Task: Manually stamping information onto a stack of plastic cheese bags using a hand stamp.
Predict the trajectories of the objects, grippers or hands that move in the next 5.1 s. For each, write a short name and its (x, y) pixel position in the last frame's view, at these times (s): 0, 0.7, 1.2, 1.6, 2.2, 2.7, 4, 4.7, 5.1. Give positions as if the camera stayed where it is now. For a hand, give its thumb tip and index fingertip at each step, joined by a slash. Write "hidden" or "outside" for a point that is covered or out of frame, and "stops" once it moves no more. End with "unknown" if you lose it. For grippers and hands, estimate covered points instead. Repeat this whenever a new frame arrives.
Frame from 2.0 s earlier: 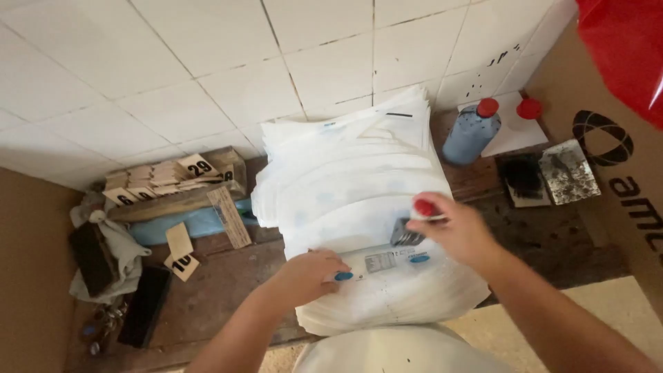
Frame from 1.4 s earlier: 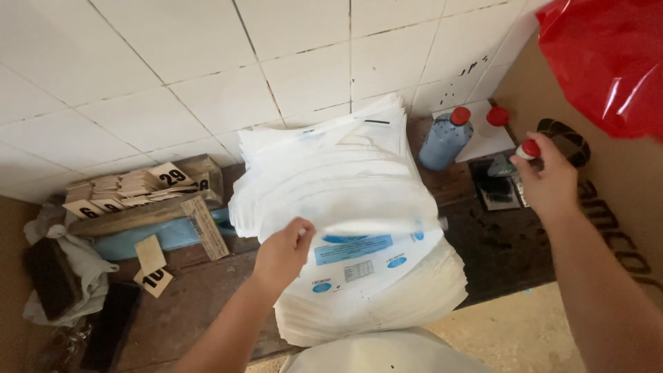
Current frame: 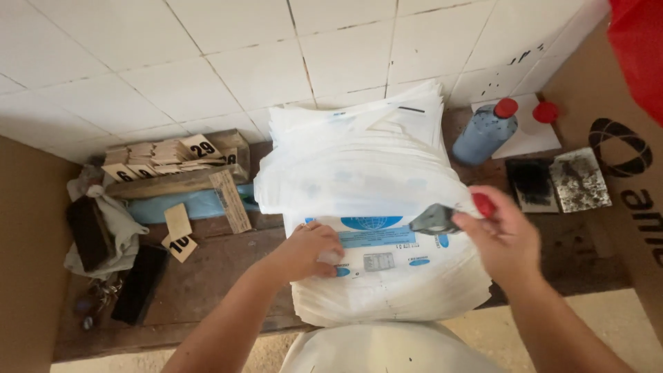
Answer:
hand stamp with red knob: (450, 214) (413, 238) (446, 204) (410, 240) (462, 202) (523, 200) (408, 214) (400, 211) (388, 210)
brown cardboard strip: (230, 202) (230, 202) (230, 202) (230, 202) (230, 202) (230, 202) (217, 199) (219, 207) (219, 207)
white printed plastic cheese bag: (378, 254) (378, 195) (376, 200) hidden hidden hidden hidden hidden hidden
white printed plastic cheese bag: hidden (377, 256) (381, 262) (378, 199) (378, 206) hidden hidden hidden hidden
white printed plastic cheese bag: hidden hidden hidden (376, 256) (382, 258) (383, 217) (368, 188) stops
left hand: (337, 275)/(341, 262) (300, 185)/(291, 169) (340, 265)/(338, 259) (315, 190)/(310, 178) (336, 284)/(341, 266) (334, 222)/(333, 226) (224, 213)/(220, 211) (292, 224)/(288, 209) (374, 229)/(366, 218)
right hand: (454, 223)/(472, 195) (407, 242)/(411, 220) (454, 202)/(468, 174) (409, 244)/(413, 224) (469, 204)/(480, 176) (542, 193)/(553, 173) (423, 198)/(419, 186) (421, 194)/(411, 190) (417, 198)/(403, 197)

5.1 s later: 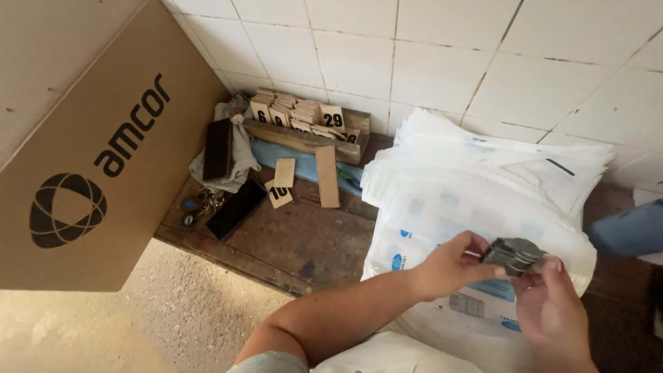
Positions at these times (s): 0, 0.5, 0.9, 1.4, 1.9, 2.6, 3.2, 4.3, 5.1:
hand stamp with red knob: (516, 258) (481, 261) (484, 271) (484, 278) (488, 282) (486, 287) (483, 283) (481, 289) (487, 293)
left hand: (501, 270)/(487, 254) (472, 248)/(472, 238) (479, 260)/(484, 248) (480, 265)/(487, 254) (486, 269)/(493, 259) (485, 270)/(490, 262) (484, 267)/(486, 261) (482, 268)/(482, 263) (487, 272)/(488, 268)
right hand: (556, 261)/(533, 252) (494, 281)/(500, 261) (493, 290)/(498, 264) (490, 296)/(498, 275) (491, 303)/(501, 274) (493, 298)/(492, 293) (485, 304)/(490, 283) (494, 297)/(481, 285) (491, 305)/(499, 301)

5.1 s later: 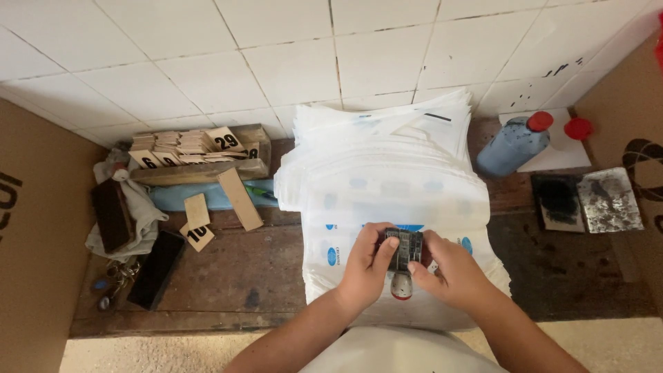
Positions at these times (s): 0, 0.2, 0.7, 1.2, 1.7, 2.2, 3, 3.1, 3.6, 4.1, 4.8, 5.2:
hand stamp with red knob: (403, 257) (405, 258) (408, 259) (408, 254) (460, 247) (578, 200) (578, 180) (577, 179) (628, 178) (442, 247) (472, 252) (455, 249)
brown cardboard strip: (240, 199) (240, 199) (240, 199) (240, 199) (233, 190) (334, 238) (341, 228) stops
white printed plastic cheese bag: (399, 301) (399, 301) (399, 301) (399, 301) (399, 301) (399, 301) (399, 301) (399, 301) (399, 301) (399, 301) (415, 260) (413, 232)
left hand: (391, 240)/(395, 235) (394, 243)/(398, 237) (396, 247)/(400, 238) (393, 255)/(399, 235) (263, 196)/(224, 183) (325, 257)/(331, 237) (359, 303)/(366, 284) (358, 304)/(368, 290) (379, 306)/(386, 286) (365, 290)/(376, 273) (370, 264)/(371, 265) (359, 250)/(364, 250)
right hand: (411, 266)/(419, 258) (414, 258)/(416, 260) (416, 267)/(421, 265) (413, 274)/(414, 234) (460, 264)/(477, 229) (580, 222)/(573, 230) (583, 182)/(599, 159) (584, 181)/(600, 159) (639, 179)/outside (440, 254)/(444, 230) (482, 261)/(499, 227) (457, 255)/(466, 231)

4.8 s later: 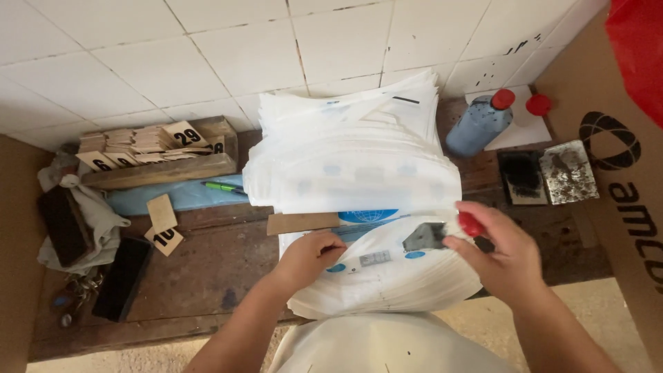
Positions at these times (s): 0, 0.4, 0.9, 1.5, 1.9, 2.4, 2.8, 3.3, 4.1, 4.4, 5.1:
hand stamp with red knob: (439, 233) (424, 231) (432, 211) (408, 235) (414, 217) (393, 225) (390, 243) (393, 248) stops
white printed plastic cheese bag: (381, 247) (381, 218) (381, 219) (379, 205) (372, 206) hidden hidden hidden hidden hidden hidden
left hand: (343, 253)/(344, 254) (331, 239)/(337, 239) (352, 288)/(353, 266) (343, 242)/(340, 247) (380, 278)/(385, 271) (386, 240)/(380, 222) (380, 252)/(384, 231) (384, 258)/(387, 235) (385, 261)/(389, 242) (383, 261)/(388, 238) (382, 258)/(385, 236)
right hand: (450, 241)/(464, 206) (426, 237)/(433, 213) (442, 219)/(453, 187) (410, 243)/(411, 223) (416, 221)/(418, 192) (410, 240)/(416, 238) (398, 257)/(398, 232) (400, 265)/(398, 233) stops

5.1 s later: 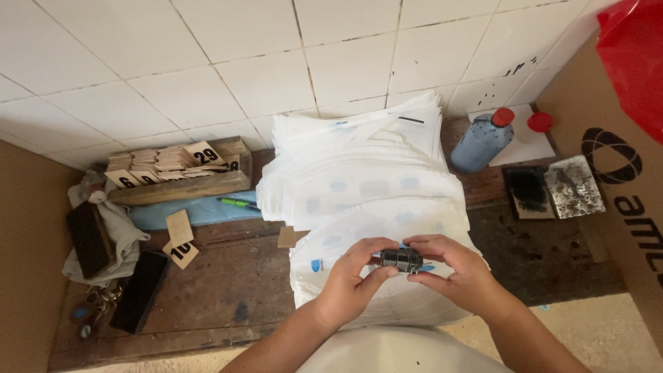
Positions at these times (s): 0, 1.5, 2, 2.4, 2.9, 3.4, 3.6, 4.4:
hand stamp with red knob: (400, 259) (399, 259) (531, 188) (546, 170) (541, 169) (550, 193) (541, 209) (422, 231)
white printed plastic cheese bag: hidden hidden (387, 262) (387, 262) (387, 262) (383, 264) (386, 271) (383, 221)
left hand: (392, 267)/(395, 246) (394, 268)/(395, 247) (378, 280)/(384, 259) (359, 295)/(363, 291) (360, 285)/(358, 292) (363, 294)/(365, 283) (361, 279)/(362, 281) (370, 290)/(369, 273)
right hand: (411, 279)/(410, 248) (410, 280)/(410, 245) (541, 202)/(558, 178) (553, 172)/(566, 149) (548, 167)/(563, 145) (567, 196)/(586, 175) (564, 211)/(579, 186) (427, 238)/(434, 210)

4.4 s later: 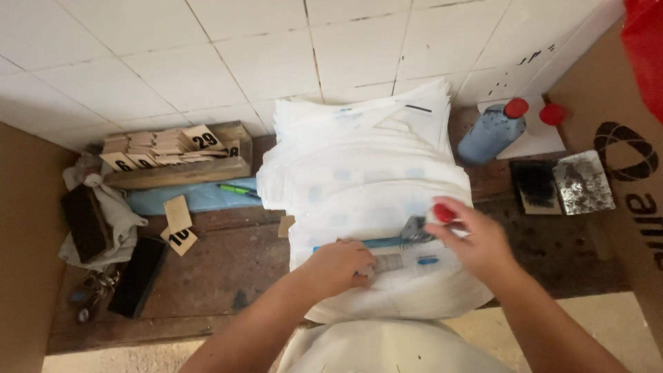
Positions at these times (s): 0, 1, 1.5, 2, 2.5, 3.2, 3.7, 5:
hand stamp with red knob: (425, 225) (438, 219) (574, 171) (548, 163) (576, 149) (430, 227) (479, 225) (473, 230)
white printed plastic cheese bag: hidden hidden (389, 260) (390, 256) (388, 231) (385, 203) (379, 209) hidden
left hand: (369, 283)/(369, 266) (378, 282)/(380, 270) (358, 303)/(373, 281) (351, 276)/(354, 276) (359, 244)/(359, 243) (339, 201)/(337, 187) (368, 277)/(365, 269) (359, 277)/(359, 278)
right hand: (430, 233)/(438, 204) (447, 225)/(458, 194) (587, 175)/(611, 149) (557, 163)/(570, 141) (590, 144)/(616, 124) (435, 232)/(445, 203) (500, 228)/(516, 200) (493, 230)/(500, 202)

